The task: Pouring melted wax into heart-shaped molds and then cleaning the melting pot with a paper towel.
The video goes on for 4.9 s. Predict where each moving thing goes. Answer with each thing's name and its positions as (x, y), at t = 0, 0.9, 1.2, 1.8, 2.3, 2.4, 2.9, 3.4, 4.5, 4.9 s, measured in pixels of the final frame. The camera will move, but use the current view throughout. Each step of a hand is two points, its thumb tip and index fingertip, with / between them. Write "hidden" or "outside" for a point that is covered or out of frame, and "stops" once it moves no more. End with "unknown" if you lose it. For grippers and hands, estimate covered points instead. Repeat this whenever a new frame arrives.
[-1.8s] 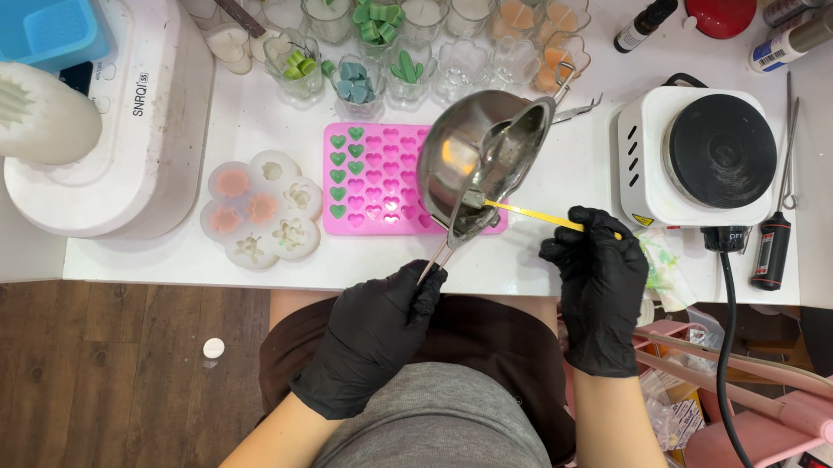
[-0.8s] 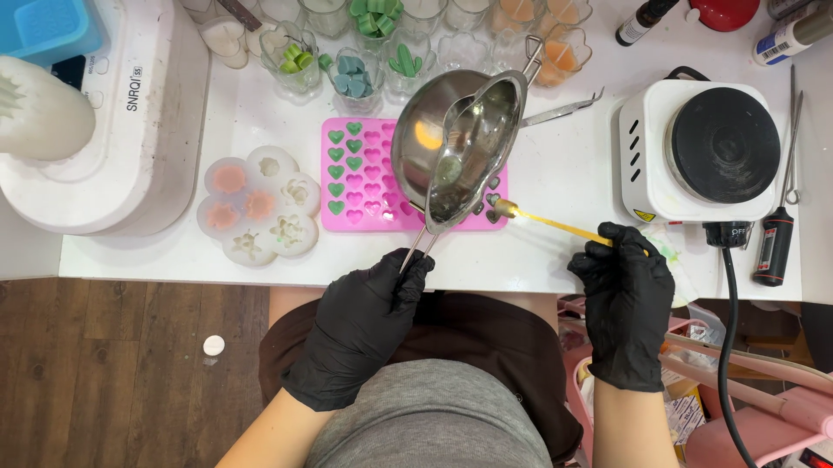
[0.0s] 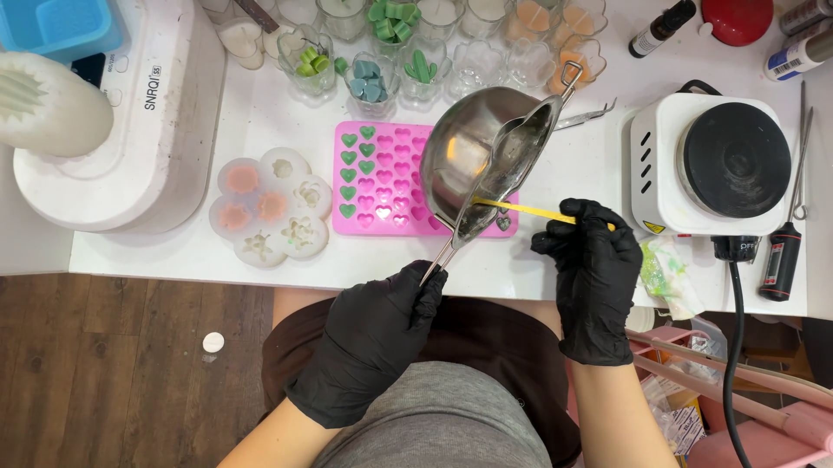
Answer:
stainless steel melting pot: (487, 159) (439, 142) (442, 143) (478, 156) (457, 147) (440, 137) (423, 133) (446, 127) (482, 136) (491, 137)
long gold spoon: (541, 213) (571, 220) (572, 216) (561, 204) (559, 196) (583, 182) (590, 172) (585, 161) (580, 162) (564, 179)
left hand: (436, 291)/(432, 275) (406, 277)/(412, 258) (408, 278)/(414, 259) (433, 291)/(430, 273) (421, 285)/(426, 264) (413, 281)/(418, 261) (402, 274)/(408, 257) (414, 266)/(420, 244) (433, 278)/(435, 252) (434, 281)/(431, 254)
right hand: (595, 218)/(582, 207) (620, 238)/(629, 221) (629, 230)/(628, 219) (605, 212)/(595, 201) (629, 202)/(608, 194) (662, 196)/(644, 185) (638, 195)/(646, 180) (658, 183)/(648, 170) (651, 185)/(642, 170) (626, 192)/(613, 180)

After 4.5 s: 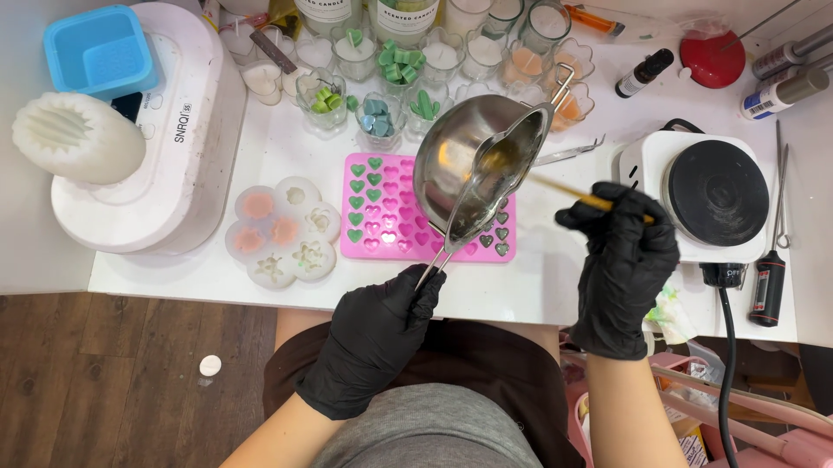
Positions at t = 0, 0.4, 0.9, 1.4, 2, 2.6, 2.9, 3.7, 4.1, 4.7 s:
stainless steel melting pot: (476, 166) (485, 166) (474, 163) (420, 146) (433, 153) (451, 157) (467, 159) (464, 155) (428, 154) (425, 151)
long gold spoon: (565, 189) (552, 204) (518, 226) (593, 205) (571, 211) (582, 196) (550, 182) (509, 223) (576, 211) (571, 236)
left hand: (434, 296)/(435, 272) (434, 299)/(432, 273) (433, 292)/(432, 272) (403, 279)/(407, 257) (407, 282)/(414, 263) (418, 282)/(421, 261) (425, 284)/(428, 259) (424, 281)/(427, 257) (404, 283)/(408, 257) (398, 281)/(404, 259)
right hand: (629, 209)/(621, 195) (607, 215)/(596, 205) (579, 228)/(564, 220) (658, 221)/(648, 213) (616, 238)/(617, 221) (651, 216)/(629, 202) (605, 208)/(594, 190) (564, 226)/(543, 219) (643, 227)/(622, 218) (612, 254)/(605, 241)

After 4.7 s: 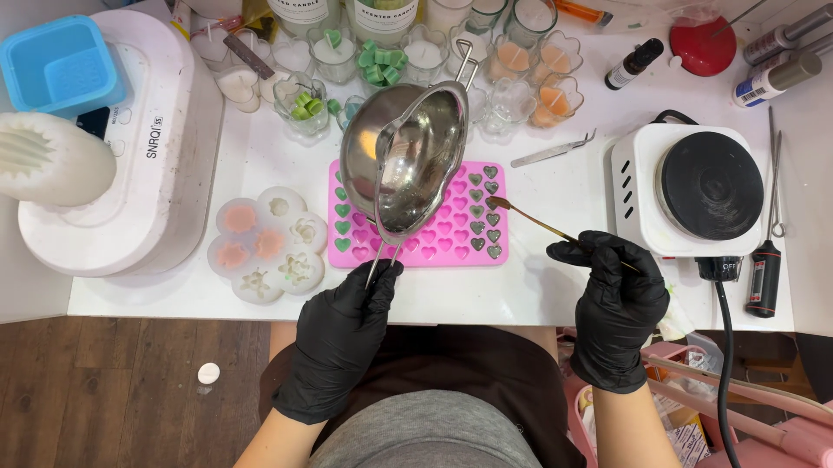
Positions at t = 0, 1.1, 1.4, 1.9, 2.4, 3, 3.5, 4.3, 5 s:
stainless steel melting pot: (406, 156) (829, 159) outside outside outside stops
long gold spoon: (560, 234) (747, 234) (774, 228) (774, 228) (816, 287) (740, 197) outside (814, 249) (771, 270)
green-stained paper towel: (674, 312) (674, 312) (674, 312) (645, 310) (765, 388) outside outside outside outside
left hand: (387, 288)/(392, 265) (636, 246)/(629, 291) (686, 240)/(671, 285) (711, 239)/(695, 283) outside outside (780, 250)/(810, 227) (739, 322)/(807, 296) (758, 305)/(761, 294)
right hand: (602, 251)/(594, 238) outside (704, 314)/(703, 296) (625, 325)/(645, 311) (733, 395)/(731, 375) (813, 411)/outside outside outside outside

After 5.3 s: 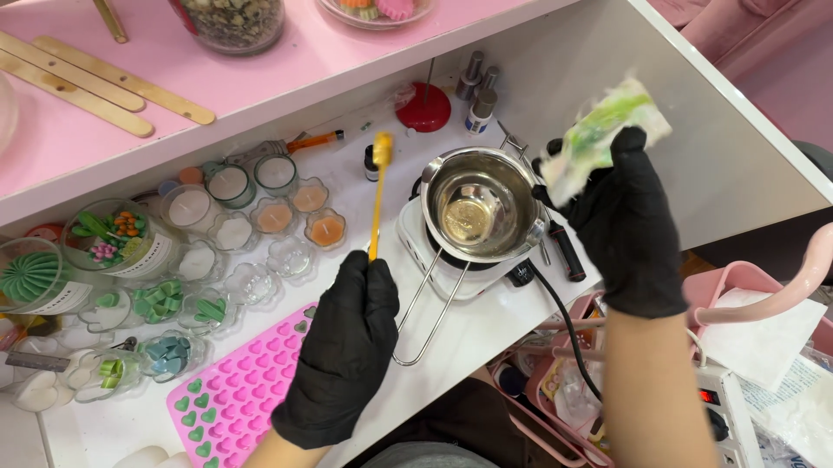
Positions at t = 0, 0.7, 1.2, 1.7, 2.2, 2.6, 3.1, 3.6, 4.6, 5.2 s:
stainless steel melting pot: (482, 205) (463, 214) (474, 208) (487, 219) (489, 214) (480, 206) (479, 206) (478, 205) (466, 204) (466, 207)
long gold spoon: (377, 208) (470, 252) (459, 263) (472, 316) (488, 329) (483, 314) (477, 307) (476, 306) (456, 260) (460, 309)
green-stained paper towel: (601, 134) (459, 153) (459, 185) (458, 215) (469, 201) (492, 213) (533, 174) (525, 181) (449, 161) (442, 156)
left hand: (397, 295)/(390, 272) (445, 298)/(423, 261) (436, 299)/(417, 256) (432, 313)/(414, 294) (437, 312)/(414, 320) (434, 306)/(409, 314) (432, 307)/(411, 306) (433, 306)/(407, 314) (415, 285)/(404, 230) (413, 294)/(395, 292)
right hand: (614, 148)/(597, 133) (493, 172)/(483, 158) (456, 202)/(449, 205) (480, 226)/(464, 206) (498, 221)/(485, 207) (501, 221)/(491, 197) (551, 198)/(543, 180) (548, 196)/(536, 186) (486, 177)/(461, 166) (472, 185)/(466, 175)

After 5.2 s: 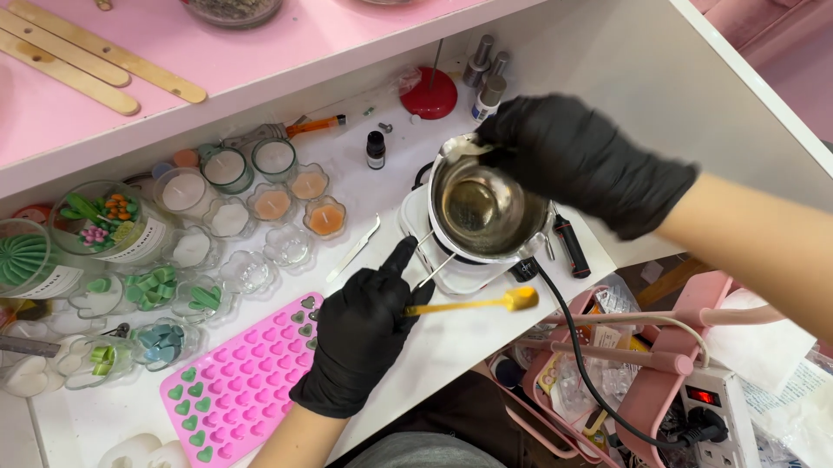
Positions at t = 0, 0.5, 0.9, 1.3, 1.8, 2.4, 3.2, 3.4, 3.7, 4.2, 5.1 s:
long gold spoon: (469, 304) (470, 332) (473, 332) (486, 337) (490, 335) (480, 309) (496, 305) (501, 305) (500, 307) (500, 295) (499, 314)
green-stained paper towel: (463, 146) (459, 220) (451, 198) (477, 241) (475, 198) (496, 180) (512, 210) (520, 215) (533, 188) (506, 233) (520, 100)
left hand: (422, 289)/(404, 286) (424, 293)/(393, 306) (424, 294)/(393, 311) (419, 301)/(420, 290) (423, 304)/(428, 291) (425, 289)/(400, 305) (436, 287)/(412, 305) (434, 285)/(414, 302) (435, 289)/(420, 301) (438, 283)/(421, 304) (442, 297)/(422, 311)
right hand: (486, 177)/(480, 166) (491, 221)/(464, 214) (479, 213)/(465, 201) (490, 231)/(476, 222) (498, 225)/(487, 213) (532, 182)/(501, 178) (546, 227)/(524, 208) (540, 232)/(533, 212) (547, 193)/(536, 175) (505, 233)/(497, 219) (548, 78)/(529, 69)

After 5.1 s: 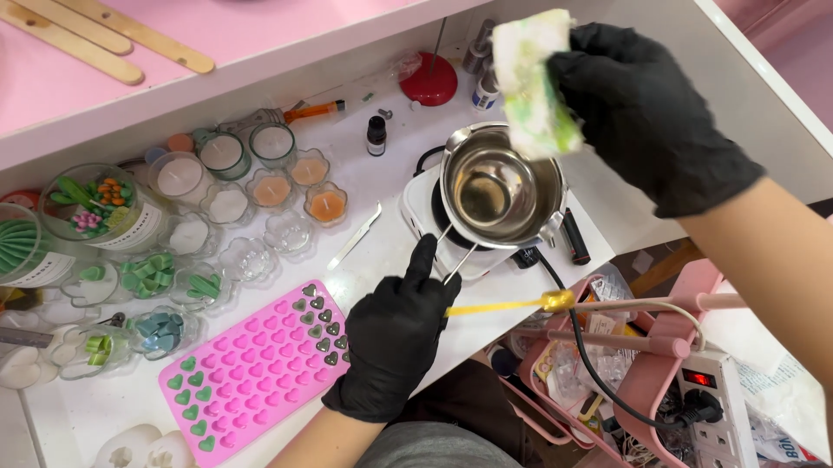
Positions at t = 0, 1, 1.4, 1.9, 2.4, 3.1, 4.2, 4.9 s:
long gold spoon: (506, 306) (507, 291) (512, 281) (508, 277) (508, 262) (469, 212) (462, 228) (462, 228)
green-stained paper towel: (534, 86) (481, 218) (478, 214) (577, 197) (507, 373) (455, 335) stops
left hand: (448, 288)/(427, 303) (449, 288)/(442, 293) (450, 285)/(443, 287) (454, 282)/(440, 285) (455, 295)/(438, 272) (469, 209)/(439, 204) (99, 418)/(25, 408) (161, 373)/(96, 351)
right hand: (562, 64)/(542, 54) (481, 214)/(472, 208) (489, 219)/(480, 196) (597, 192)/(561, 174) (519, 359)/(503, 326) (483, 314)/(483, 295) (347, 329)/(337, 324) (361, 312)/(351, 301)

